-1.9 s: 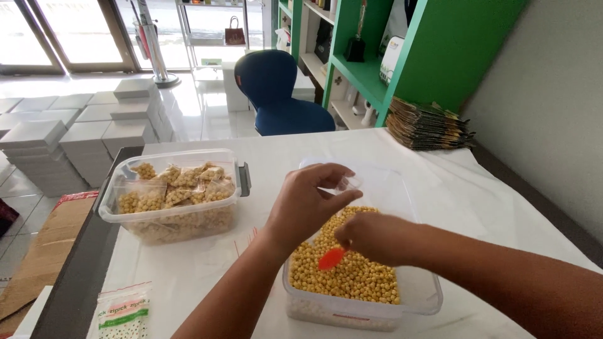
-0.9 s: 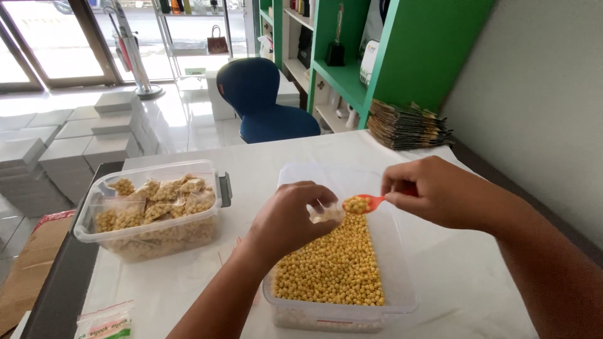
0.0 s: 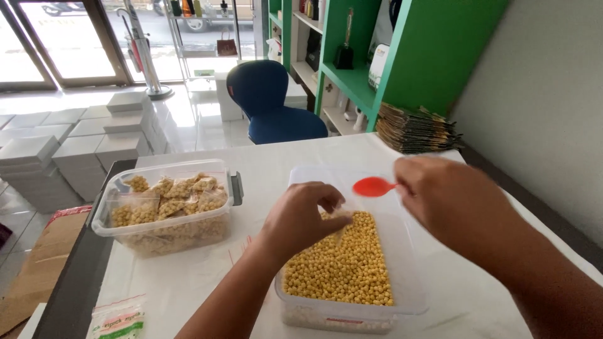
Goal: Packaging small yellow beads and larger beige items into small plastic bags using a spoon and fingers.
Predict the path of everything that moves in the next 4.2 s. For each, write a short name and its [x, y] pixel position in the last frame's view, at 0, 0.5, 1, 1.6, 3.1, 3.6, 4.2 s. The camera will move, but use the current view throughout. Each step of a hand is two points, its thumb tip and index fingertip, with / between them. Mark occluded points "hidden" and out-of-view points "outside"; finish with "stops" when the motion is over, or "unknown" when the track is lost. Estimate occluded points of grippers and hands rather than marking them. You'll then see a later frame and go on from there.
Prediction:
red plastic spoon: [396, 186] [351, 297] [374, 248] [385, 199] [404, 176] [351, 294] [392, 223]
small clear zip bag: [337, 220] [331, 193] [334, 202] [338, 213] [339, 204] [331, 199] [335, 215]
left hand: [353, 221]/[342, 205] [344, 191]/[338, 175] [349, 211]/[344, 191] [354, 224]/[347, 205] [347, 203]/[342, 191] [345, 196]/[340, 178] [351, 219]/[343, 207]
right hand: [400, 190]/[413, 199] [353, 289]/[357, 291] [380, 242]/[383, 246] [386, 199]/[398, 209] [406, 179]/[421, 186] [355, 287]/[357, 289] [396, 224]/[406, 228]

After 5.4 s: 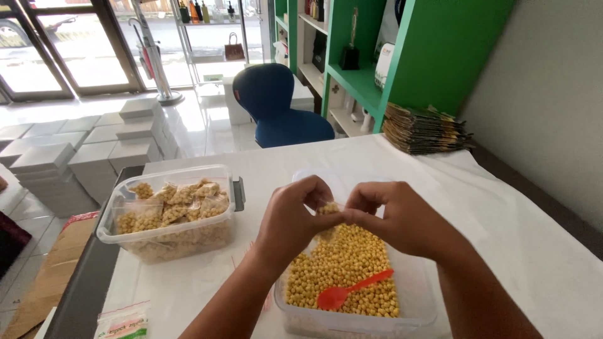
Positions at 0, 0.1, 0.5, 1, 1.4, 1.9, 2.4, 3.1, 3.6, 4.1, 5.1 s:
small clear zip bag: [329, 217] [328, 215] [338, 209] [342, 217] [341, 221] [327, 207] hidden hidden hidden hidden hidden
small clear zip bag: hidden hidden hidden hidden hidden hidden hidden [229, 310] [231, 214] [342, 205] hidden
left hand: [351, 219]/[333, 201] [350, 220]/[335, 199] [336, 196]/[335, 194] [338, 205]/[340, 203] [340, 210]/[342, 209] [323, 188]/[324, 186] [198, 161]/[166, 137] [205, 319]/[199, 335] [241, 218]/[239, 209] [337, 203]/[349, 199] [354, 207]/[343, 227]
right hand: [341, 216]/[346, 221] [339, 210]/[345, 216] [354, 200]/[352, 205] [352, 207]/[350, 209] [350, 209]/[345, 213] [347, 206]/[363, 219] [337, 220]/[370, 227] [340, 228]/[372, 237] [335, 232]/[368, 236] [343, 211]/[345, 214] [340, 220]/[348, 226]

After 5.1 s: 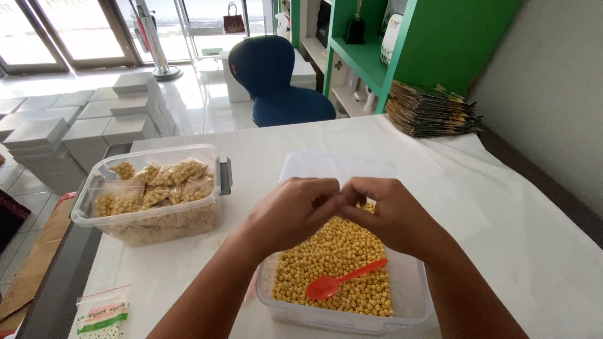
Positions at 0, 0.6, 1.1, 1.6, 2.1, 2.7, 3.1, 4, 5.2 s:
small clear zip bag: hidden hidden [337, 199] [338, 200] [338, 206] [342, 210] [341, 207] [343, 209] [334, 200]
left hand: [348, 194]/[336, 215] [346, 197]/[336, 210] [340, 193]/[331, 206] [338, 201]/[329, 214] [337, 202]/[326, 211] [345, 208]/[338, 209] [341, 217]/[351, 191] [347, 214]/[354, 198] [345, 206]/[351, 193]
right hand: [333, 207]/[342, 214] [334, 200]/[334, 209] [338, 199]/[343, 207] [333, 204]/[347, 212] [339, 205]/[351, 213] [339, 205]/[349, 207] [345, 198]/[341, 196] [344, 209]/[337, 177] [341, 193]/[345, 171]

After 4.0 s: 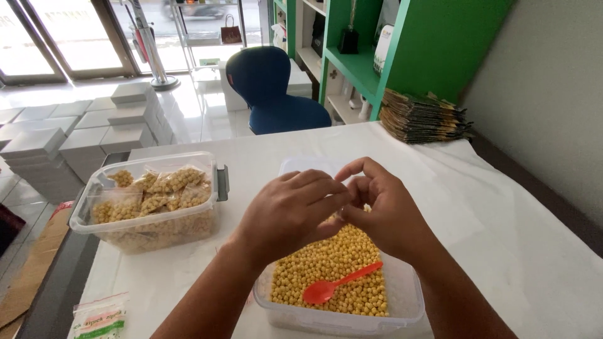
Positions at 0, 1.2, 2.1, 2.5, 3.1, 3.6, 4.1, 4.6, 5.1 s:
red plastic spoon: [343, 281] [343, 281] [334, 293] [318, 282] [393, 204] [379, 191] [355, 240] [335, 273] [382, 208]
small clear zip bag: [337, 214] [329, 205] [327, 192] [326, 194] [324, 208] [326, 211] [320, 195] [323, 194] [319, 209]
left hand: [341, 218]/[348, 202] [339, 211]/[345, 197] [340, 201]/[339, 183] [341, 205]/[339, 183] [337, 217]/[341, 194] [337, 222]/[340, 198] [336, 188]/[330, 173] [335, 198]/[335, 179] [340, 214]/[337, 196]
right hand: [339, 214]/[332, 183] [335, 198]/[339, 177] [360, 281]/[360, 291] [325, 275]/[331, 279] [403, 196]/[408, 210] [384, 184]/[390, 190] [360, 232]/[361, 244] [342, 266]/[348, 270] [390, 206]/[402, 217]

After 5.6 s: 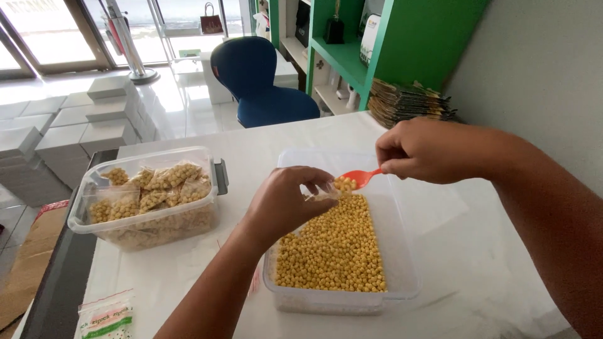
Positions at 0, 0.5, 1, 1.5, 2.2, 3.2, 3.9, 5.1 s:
red plastic spoon: [377, 171] [380, 164] [341, 278] [376, 209] [376, 174] [350, 278] stops
small clear zip bag: [325, 193] [322, 195] [317, 177] [320, 193] [323, 198] [319, 198] [335, 189] [313, 186]
left hand: [338, 201]/[334, 183] [337, 197]/[333, 181] [334, 175]/[330, 155] [336, 199]/[335, 182] [330, 205]/[333, 185] [336, 193]/[317, 186] [328, 172]/[327, 170] [315, 173]/[308, 153]
right hand: [382, 170]/[396, 181] [390, 159]/[409, 175] [341, 268]/[350, 271] [383, 203]/[383, 210] [386, 173]/[383, 178] [336, 195]/[338, 187] [342, 172]/[343, 178] [341, 185]/[357, 194]

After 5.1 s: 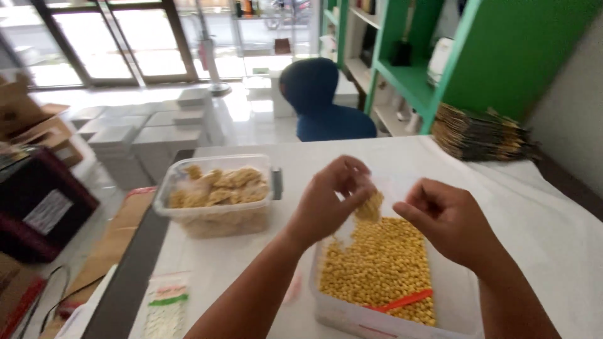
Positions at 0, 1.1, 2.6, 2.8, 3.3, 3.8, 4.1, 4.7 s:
small clear zip bag: hidden [256, 290] hidden hidden hidden [390, 213] [392, 217] [395, 207]
left hand: [372, 191]/[366, 171] [242, 300]/[241, 297] [405, 213]/[386, 225] [398, 209]/[388, 224] [399, 209]/[391, 218] [388, 212]/[380, 222] [392, 229]/[406, 197] [400, 227]/[405, 199]
right hand: [398, 206]/[414, 219] [381, 224]/[405, 237] [385, 213]/[391, 223] [386, 221]/[388, 221] [388, 212]/[391, 216] [389, 213]/[399, 222] [403, 216]/[404, 215] [397, 211]/[403, 196]

